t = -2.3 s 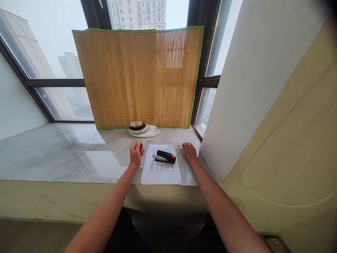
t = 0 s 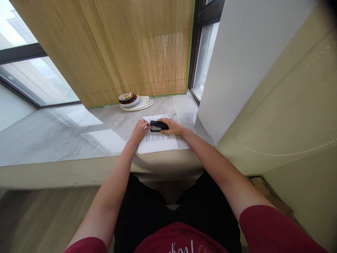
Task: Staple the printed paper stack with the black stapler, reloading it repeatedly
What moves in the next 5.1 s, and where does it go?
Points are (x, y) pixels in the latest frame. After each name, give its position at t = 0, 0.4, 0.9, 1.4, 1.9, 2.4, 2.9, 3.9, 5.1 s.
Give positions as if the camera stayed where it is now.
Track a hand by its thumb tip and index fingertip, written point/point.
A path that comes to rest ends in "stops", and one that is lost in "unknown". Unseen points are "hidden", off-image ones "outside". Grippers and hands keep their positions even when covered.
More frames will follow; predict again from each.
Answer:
black stapler: (158, 126) (159, 126) (162, 124) (158, 125) (168, 129) (142, 134) (147, 134) (157, 128) (165, 117)
printed paper stack: (157, 135) (157, 135) (157, 135) (157, 135) (157, 135) (140, 141) (145, 142) (157, 137) (158, 136)
left hand: (150, 127)/(150, 128) (150, 128)/(151, 128) (150, 128)/(150, 127) (145, 125)/(143, 123) (138, 124)/(139, 123) (105, 134)/(107, 133) (108, 134)/(109, 132) (152, 135)/(151, 126) (151, 135)/(150, 130)
right hand: (161, 132)/(156, 122) (161, 131)/(156, 122) (163, 126)/(160, 120) (157, 129)/(155, 123) (172, 117)/(171, 116) (139, 124)/(139, 119) (145, 128)/(140, 128) (159, 129)/(157, 125) (169, 118)/(165, 112)

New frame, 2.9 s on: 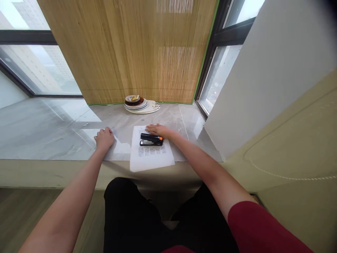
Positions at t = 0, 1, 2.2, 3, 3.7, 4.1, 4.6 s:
black stapler: (152, 140) (165, 135) (174, 125) (182, 125) (185, 126) (184, 125) (178, 126)
printed paper stack: (151, 148) (164, 144) (164, 143) (166, 143) (164, 143) stops
left hand: (110, 134)/(111, 133) (157, 142)/(156, 132) (157, 141)/(155, 135) (157, 141)/(156, 136) (156, 141)/(157, 136) (171, 138)/(174, 132) (170, 143)/(172, 136)
right hand: (150, 133)/(145, 132) (167, 137)/(165, 132) (177, 126)/(175, 120) (179, 124)/(179, 121) (176, 118)/(186, 122) (174, 117)/(185, 123) (171, 117)/(182, 124)

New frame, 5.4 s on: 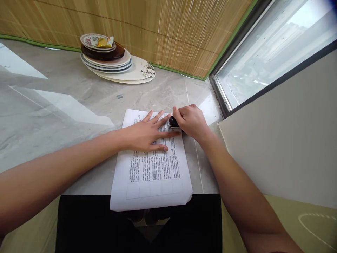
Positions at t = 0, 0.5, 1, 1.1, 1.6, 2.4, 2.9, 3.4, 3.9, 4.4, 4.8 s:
black stapler: (176, 123) (174, 123) (173, 124) (172, 125) (171, 126) (183, 124) (175, 122) (188, 114) (188, 115) (188, 113) (189, 111)
printed paper stack: (151, 158) (151, 158) (151, 158) (151, 158) (151, 158) (151, 158) (151, 158) (151, 158) (151, 158) (151, 158) (157, 154)
right hand: (173, 108)/(179, 124) (173, 109)/(176, 123) (170, 107)/(174, 123) (168, 108)/(173, 124) (169, 110)/(173, 124) (167, 113)/(169, 122) (170, 106)/(172, 120) (191, 91)/(195, 110) (182, 99)/(189, 107) (180, 115)/(186, 113) (186, 115)/(191, 107)

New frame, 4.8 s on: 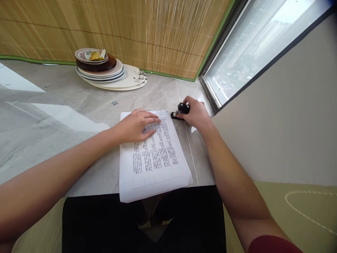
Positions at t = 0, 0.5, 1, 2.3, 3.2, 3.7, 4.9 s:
black stapler: (182, 111) (167, 111) (157, 124) (160, 126) (160, 126) (160, 126) (157, 126)
printed paper stack: (153, 153) (153, 141) stops
left hand: (156, 131)/(162, 123) (149, 119)/(157, 120) (145, 118)/(154, 116) (141, 116)/(152, 116) (140, 116)/(151, 115) (140, 115)/(151, 115) (139, 109)/(146, 109)
right hand: (179, 115)/(182, 107) (163, 113)/(160, 103) (152, 127)/(143, 115) (175, 112)/(195, 109) (175, 120)/(193, 114) (176, 121)/(193, 114) (156, 135)/(154, 125)

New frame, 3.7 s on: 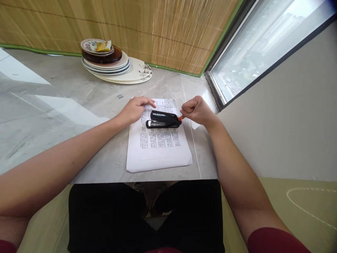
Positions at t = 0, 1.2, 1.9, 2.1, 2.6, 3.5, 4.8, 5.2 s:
black stapler: (164, 120) (161, 120) (169, 104) (169, 104) (167, 104) (170, 101) (161, 125) (161, 125)
small strip of staples: hidden hidden hidden hidden hidden hidden (158, 102) (192, 95)
left hand: (144, 109)/(155, 109) (143, 103)/(151, 103) (151, 100)/(155, 101) (150, 99)/(156, 100) (149, 100)/(155, 100) (147, 96)/(153, 98) (160, 103)/(157, 104) (132, 99)/(131, 96)
right hand: (181, 115)/(198, 109) (160, 129)/(159, 119) (173, 105)/(164, 100) (174, 107)/(161, 100) (169, 108)/(159, 105) (170, 107)/(162, 100) (164, 108)/(156, 109) (193, 98)/(189, 95)

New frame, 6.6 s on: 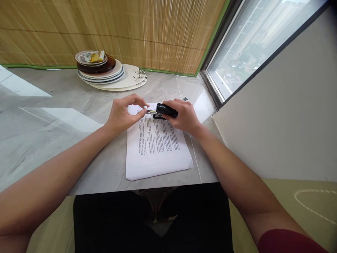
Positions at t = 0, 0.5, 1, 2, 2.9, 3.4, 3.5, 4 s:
black stapler: (165, 112) (165, 114) (165, 115) (158, 117) (177, 124) (128, 130) (132, 131) (164, 127)
printed paper stack: (157, 141) (157, 141) (157, 141) (157, 141) (176, 137) (130, 147) (132, 147) (159, 142)
left hand: (148, 111)/(148, 107) (152, 119)/(152, 115) (153, 120)/(155, 116) (150, 111)/(144, 105) (134, 92)/(132, 100) (101, 76)/(105, 88) (106, 78)/(109, 91) (142, 106)/(148, 109)
right hand: (165, 116)/(161, 108) (164, 117)/(160, 110) (163, 118)/(159, 111) (153, 123)/(152, 113) (168, 108)/(169, 99) (116, 116)/(113, 109) (125, 117)/(121, 112) (156, 113)/(153, 111)

